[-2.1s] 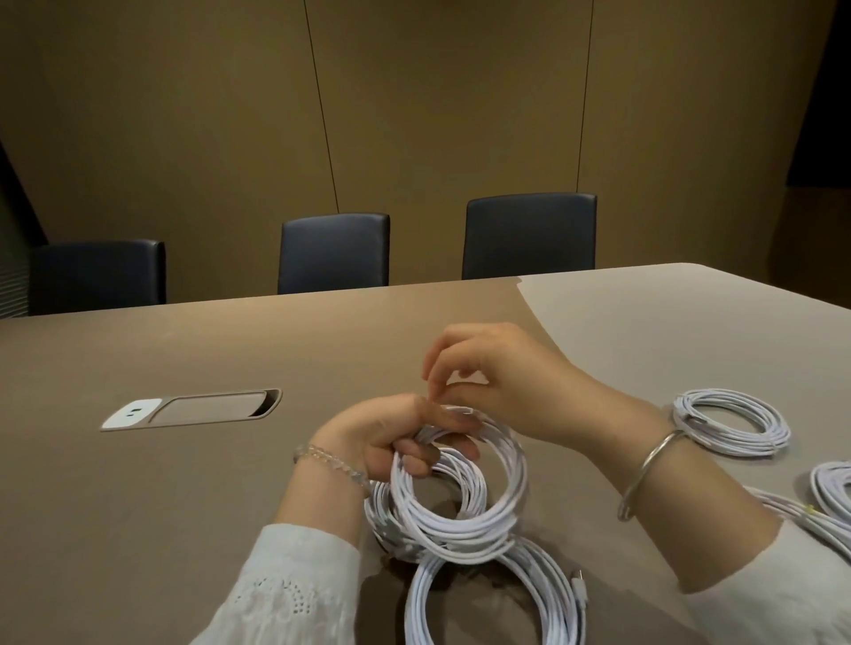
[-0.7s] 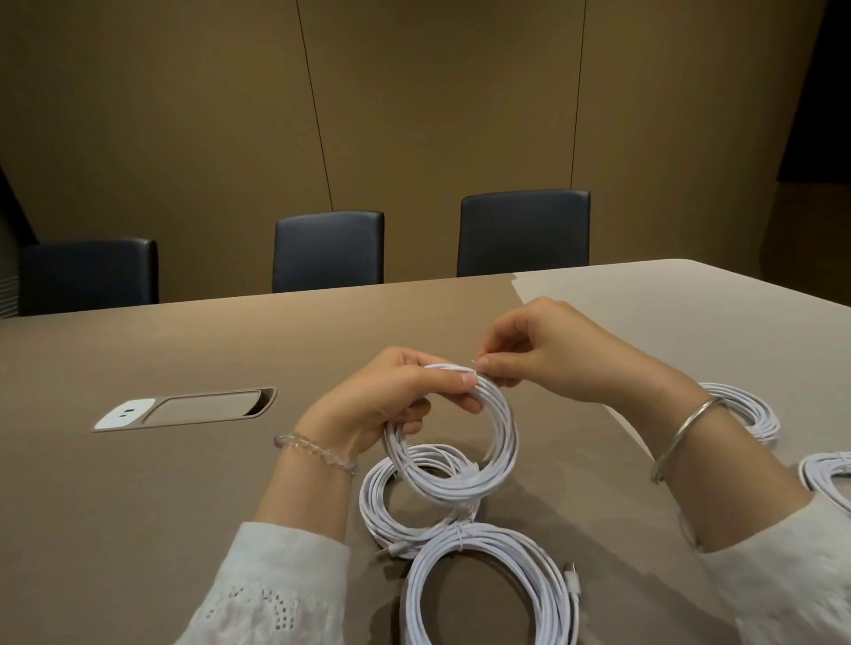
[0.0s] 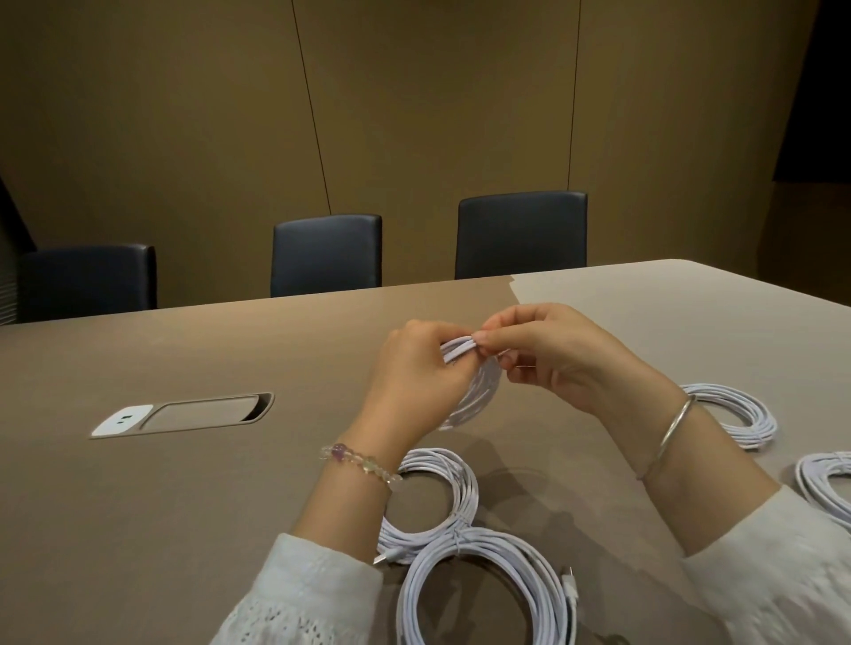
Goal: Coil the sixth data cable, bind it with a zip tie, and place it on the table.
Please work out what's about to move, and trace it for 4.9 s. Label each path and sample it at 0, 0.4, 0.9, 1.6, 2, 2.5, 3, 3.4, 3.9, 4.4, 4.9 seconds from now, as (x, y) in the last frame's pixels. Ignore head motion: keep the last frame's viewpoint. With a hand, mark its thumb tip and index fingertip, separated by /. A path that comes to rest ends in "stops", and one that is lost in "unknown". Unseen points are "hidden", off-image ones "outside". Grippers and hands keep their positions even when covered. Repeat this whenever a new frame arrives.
coiled white data cable: (463, 382) (455, 383) (443, 375) (434, 401) (423, 394) (434, 407) (437, 411) (421, 428) (423, 437) (429, 432) (469, 322)
left hand: (480, 345)/(488, 349) (448, 324)/(460, 332) (426, 310)/(443, 329) (460, 352)/(464, 352) (458, 362)/(450, 358) (448, 329)/(460, 355) (455, 362)/(450, 378) (439, 374)/(434, 395) (449, 382)/(445, 402) (457, 379)/(455, 395) (487, 313)/(487, 273)
right hand: (466, 341)/(473, 341) (451, 320)/(446, 319) (441, 325)/(434, 296) (459, 322)/(445, 336) (440, 354)/(440, 339) (440, 320)/(443, 325) (441, 318)/(441, 323) (420, 347)/(424, 355) (439, 364)/(422, 361) (440, 358)/(437, 361) (483, 292)/(476, 310)

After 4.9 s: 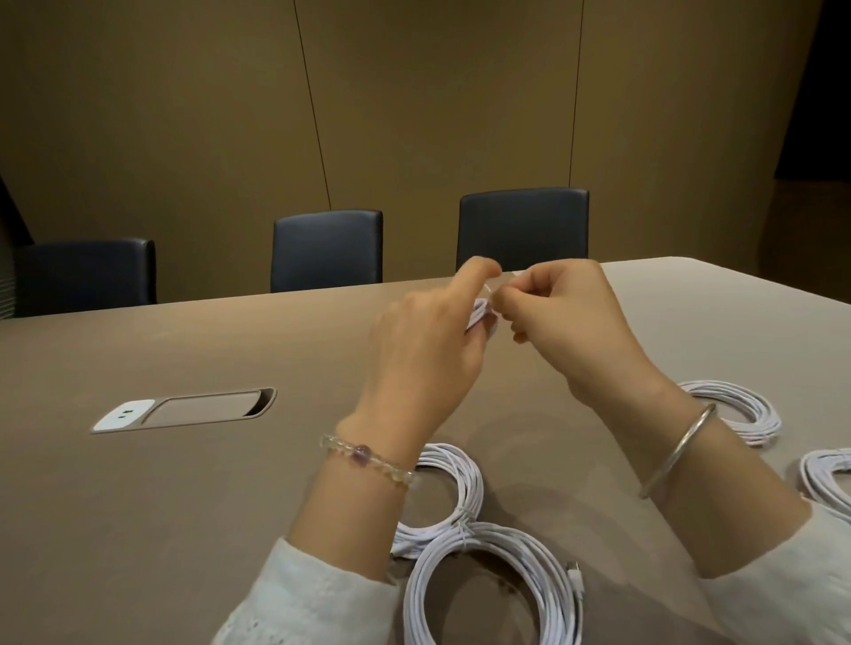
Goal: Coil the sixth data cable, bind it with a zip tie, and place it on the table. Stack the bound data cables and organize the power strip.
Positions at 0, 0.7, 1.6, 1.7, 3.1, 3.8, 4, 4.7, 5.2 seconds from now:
coiled white data cable: (476, 317) (467, 354) (428, 467) (439, 489) stops
large coiled white data cable: (492, 596) (492, 596) (492, 596) (492, 596) (422, 432) (442, 462) (435, 458) stops
white cable coil with yellow tie: (812, 545) (812, 545) (812, 545) (812, 545) (812, 545) (812, 545) (812, 545) (817, 528) outside
left hand: (496, 307)/(496, 267) (448, 290)/(463, 295) (389, 427)/(352, 434) (371, 426)/(339, 435) (393, 433)/(378, 427) (460, 439)/(456, 444) (633, 494)/(614, 520) (746, 503)/(728, 492) (850, 434)/(819, 459)
right hand: (492, 287)/(485, 304) (457, 281)/(445, 304) (444, 422)/(475, 449) (462, 425)/(495, 442) (464, 432)/(489, 418) (505, 451)/(522, 426) (637, 461)/(643, 435) (837, 532)/outside outside

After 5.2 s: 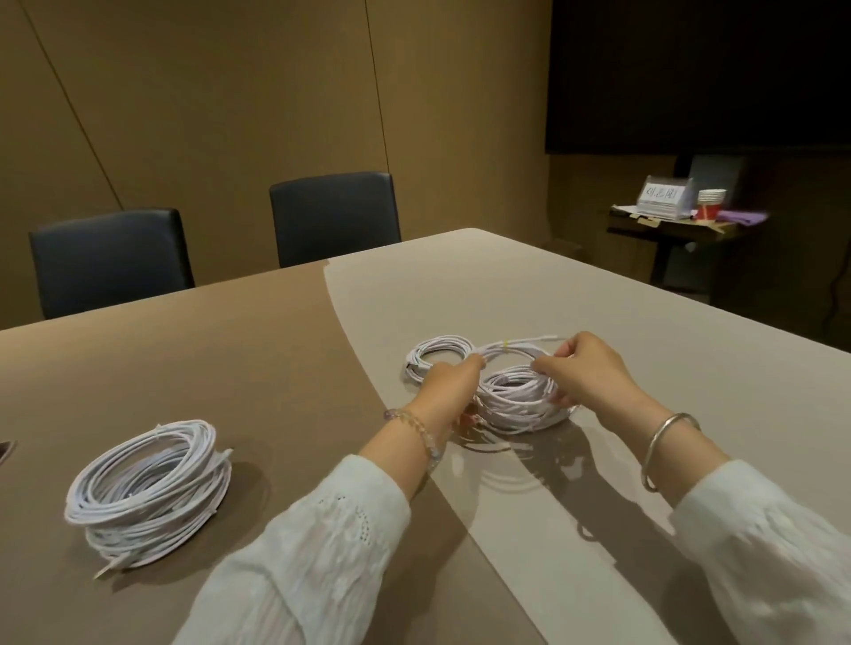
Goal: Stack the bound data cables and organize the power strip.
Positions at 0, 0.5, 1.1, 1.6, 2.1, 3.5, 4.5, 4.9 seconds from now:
white cable coil with yellow tie: (513, 376) (518, 380) (442, 324) (435, 337) (236, 345) outside hidden hidden
thick coiled white data cable: (521, 402) (521, 410) (445, 356) (439, 367) (257, 377) outside hidden hidden
small coiled white data cable: (440, 359) (440, 359) (440, 359) (436, 379) (244, 408) outside hidden hidden
left hand: (483, 361)/(480, 381) (490, 376)/(474, 377) (418, 321)/(409, 334) (414, 338)/(426, 347) (183, 334)/(224, 358) outside unknown
right hand: (537, 364)/(552, 366) (536, 375)/(548, 398) (455, 316)/(464, 338) (443, 332)/(446, 349) (244, 312)/(256, 347) outside/(54, 440) unknown

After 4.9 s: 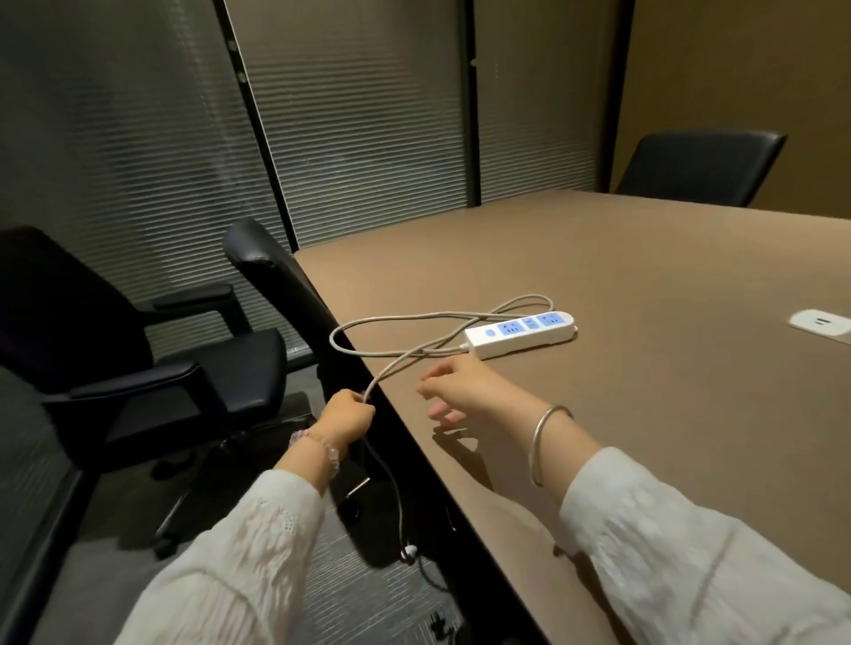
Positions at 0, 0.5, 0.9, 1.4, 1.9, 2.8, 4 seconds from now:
white power strip with gray cord: (520, 332) (517, 333) (512, 332) (503, 334) (516, 331) (550, 354) outside
left hand: (367, 412)/(369, 415) (359, 381)/(364, 397) (342, 270)/(352, 279) (318, 289)/(334, 300) (330, 336)/(331, 349) (375, 351)/(383, 334) (570, 417)/(581, 396)
right hand: (416, 386)/(418, 386) (374, 414)/(379, 403) (351, 426)/(363, 431) (392, 314)/(433, 323) (474, 349)/(468, 351) (504, 376)/(531, 323) outside

